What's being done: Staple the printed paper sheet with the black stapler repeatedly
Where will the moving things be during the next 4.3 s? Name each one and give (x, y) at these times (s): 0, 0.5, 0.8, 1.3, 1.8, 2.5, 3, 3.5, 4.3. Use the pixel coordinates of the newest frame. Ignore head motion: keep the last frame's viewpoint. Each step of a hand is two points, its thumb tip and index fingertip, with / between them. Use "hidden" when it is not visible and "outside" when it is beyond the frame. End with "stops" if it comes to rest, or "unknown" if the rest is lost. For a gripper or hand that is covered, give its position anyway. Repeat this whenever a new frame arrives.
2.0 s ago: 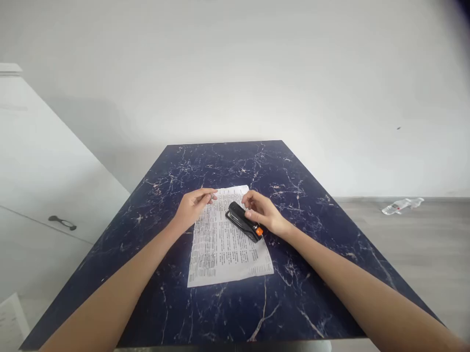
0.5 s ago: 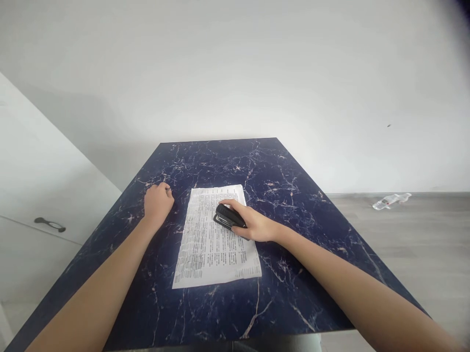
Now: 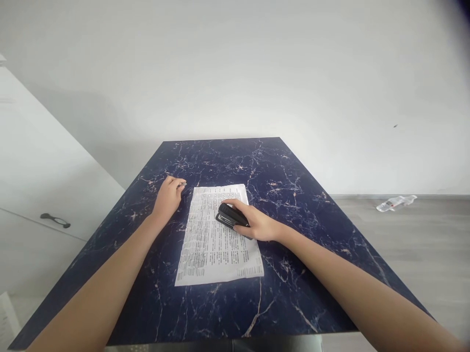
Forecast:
black stapler with orange button: (234, 219) (235, 221) (230, 219) (255, 192) (253, 194) (224, 221) (227, 222) (227, 222) (232, 196)
left hand: (181, 185)/(186, 183) (175, 187)/(172, 185) (197, 192)/(210, 189) (213, 207)/(217, 193) (213, 208)/(218, 196) (208, 202)/(219, 197) (202, 217)/(222, 201) (190, 186)/(218, 196) (200, 196)/(205, 192)
right hand: (236, 228)/(222, 207) (253, 187)/(241, 187) (229, 228)/(232, 225) (259, 190)/(252, 184) (253, 199)/(254, 193) (220, 230)/(222, 219) (246, 219)/(229, 215) (229, 229)/(221, 216) (245, 203)/(228, 196)

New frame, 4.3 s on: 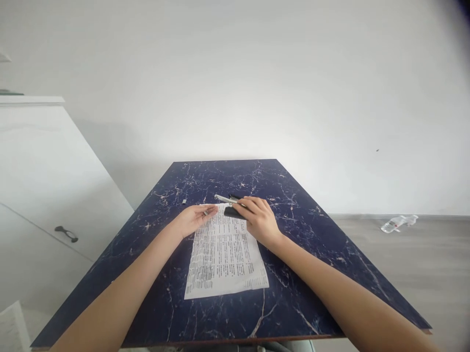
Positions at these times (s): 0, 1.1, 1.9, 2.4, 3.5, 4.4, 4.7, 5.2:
black stapler with orange button: (236, 207) (236, 229) (236, 229) (236, 229) (237, 230) (235, 228) (234, 228) (255, 204)
small strip of staples: (184, 201) hidden (205, 204) hidden hidden hidden hidden hidden
left hand: (209, 208)/(213, 205) (186, 192)/(186, 198) (205, 208)/(208, 206) (210, 217)/(215, 204) (208, 234)/(213, 228) (221, 224)/(221, 222) (223, 225)/(222, 220) (223, 219)/(224, 212)
right hand: (248, 213)/(233, 207) (252, 203)/(251, 199) (261, 200)/(256, 198) (247, 211)/(242, 213) (238, 230)/(233, 222) (234, 232)/(229, 223) (233, 235)/(229, 226) (255, 206)/(252, 201)

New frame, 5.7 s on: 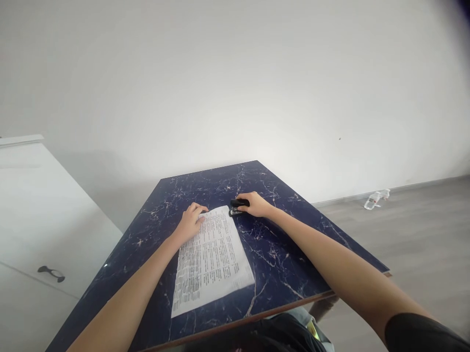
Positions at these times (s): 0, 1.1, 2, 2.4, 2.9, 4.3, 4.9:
black stapler with orange button: (239, 206) (237, 221) (238, 222) (223, 215) (255, 231) (189, 242) (189, 242)
printed paper sheet: (211, 258) (209, 253) (208, 251) (205, 253) (248, 255) (178, 268) (220, 252)
left hand: (205, 217)/(208, 212) (209, 215)/(216, 210) (221, 245)/(225, 217) (210, 215)/(210, 202) (207, 213)/(208, 209) (152, 199)/(158, 200) (194, 218)/(201, 221)
right hand: (239, 208)/(235, 203) (233, 228)/(228, 222) (240, 233)/(239, 225) (222, 221)/(222, 214) (253, 238)/(245, 224) (172, 232)/(159, 228) (211, 216)/(202, 215)

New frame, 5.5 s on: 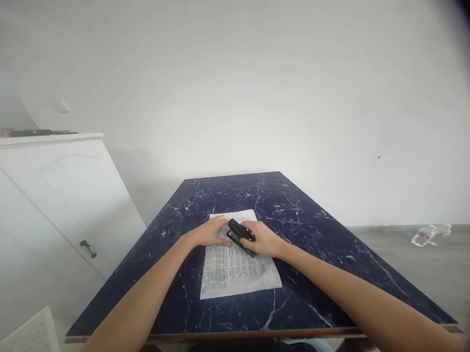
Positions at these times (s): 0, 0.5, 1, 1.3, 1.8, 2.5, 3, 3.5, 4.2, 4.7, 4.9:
black stapler with orange button: (242, 237) (246, 227) (244, 227) (242, 219) (244, 221) (247, 231) stops
left hand: (233, 247)/(238, 228) (236, 241)/(238, 217) (218, 205)/(230, 210) (227, 211)/(231, 212) (220, 205)/(218, 202) (242, 224)/(238, 218) (189, 213)/(191, 208) (198, 211)/(197, 216) (225, 222)/(224, 219) (226, 229)/(226, 228) (226, 231)/(224, 231)
right hand: (242, 242)/(242, 238) (260, 223)/(246, 218) (249, 233)/(245, 226) (252, 222)/(238, 222) (247, 227)/(246, 220) (246, 226)/(239, 226) (277, 204)/(280, 207) (280, 207)/(279, 203) (280, 208)/(277, 206) (277, 205)/(276, 207) (276, 206)/(275, 208)

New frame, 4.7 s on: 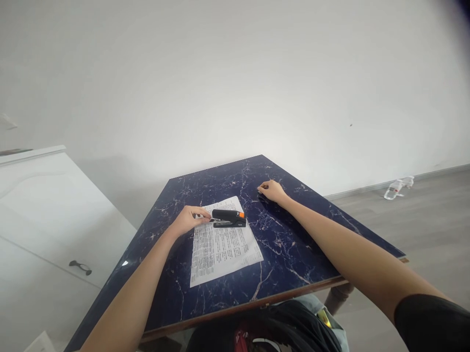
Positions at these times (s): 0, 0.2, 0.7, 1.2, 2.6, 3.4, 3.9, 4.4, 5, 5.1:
black stapler with orange button: (229, 218) (229, 218) (229, 218) (229, 218) (226, 219) (250, 197) (243, 212) (253, 209) (247, 190) (234, 202)
printed paper sheet: (222, 242) (222, 242) (222, 242) (222, 242) (222, 242) (223, 232) (222, 234) (223, 236) (225, 242) (227, 246)
left hand: (211, 220)/(212, 219) (211, 222)/(210, 223) (212, 222)/(212, 222) (212, 221)/(212, 221) (218, 218)/(218, 216) (206, 209)/(204, 207) (205, 210)/(205, 208) (208, 213)/(207, 207) (210, 215)/(211, 209) (212, 216)/(213, 210)
right hand: (259, 188)/(259, 190) (259, 190)/(258, 191) (258, 190)/(258, 192) (258, 190)/(258, 192) (223, 210)/(227, 217) (249, 200)/(245, 193) (232, 196)/(230, 194) (226, 223)/(222, 214) (251, 197)/(252, 194) (237, 209)/(238, 205)

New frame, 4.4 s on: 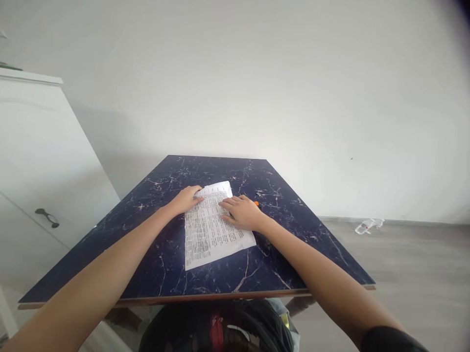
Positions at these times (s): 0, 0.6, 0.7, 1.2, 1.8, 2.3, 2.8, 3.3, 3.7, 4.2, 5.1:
black stapler with orange button: (252, 206) (250, 187) (235, 195) (254, 222) (269, 225) (269, 225) (269, 225) (269, 225) (269, 225) (269, 225) (224, 207)
printed paper sheet: (216, 224) (217, 231) (218, 235) (252, 242) (268, 244) (266, 245) (264, 239) (206, 218) (185, 219) (219, 228) (220, 232)
left hand: (204, 198)/(204, 192) (206, 201)/(207, 195) (208, 202)/(209, 197) (205, 198)/(206, 197) (206, 200)/(206, 198) (205, 200)/(207, 198) (205, 198)/(206, 197) (170, 183)/(174, 184) (170, 183)/(171, 183) (183, 187)/(185, 190) (202, 204)/(211, 204)
right hand: (222, 213)/(219, 203) (251, 195)/(253, 193) (237, 202)/(238, 199) (260, 233)/(245, 221) (255, 201)/(243, 205) (249, 209)/(249, 206) (247, 202)/(250, 193) (201, 191)/(212, 183) (187, 197)/(179, 191) (212, 207)/(201, 203) (226, 209)/(224, 204)

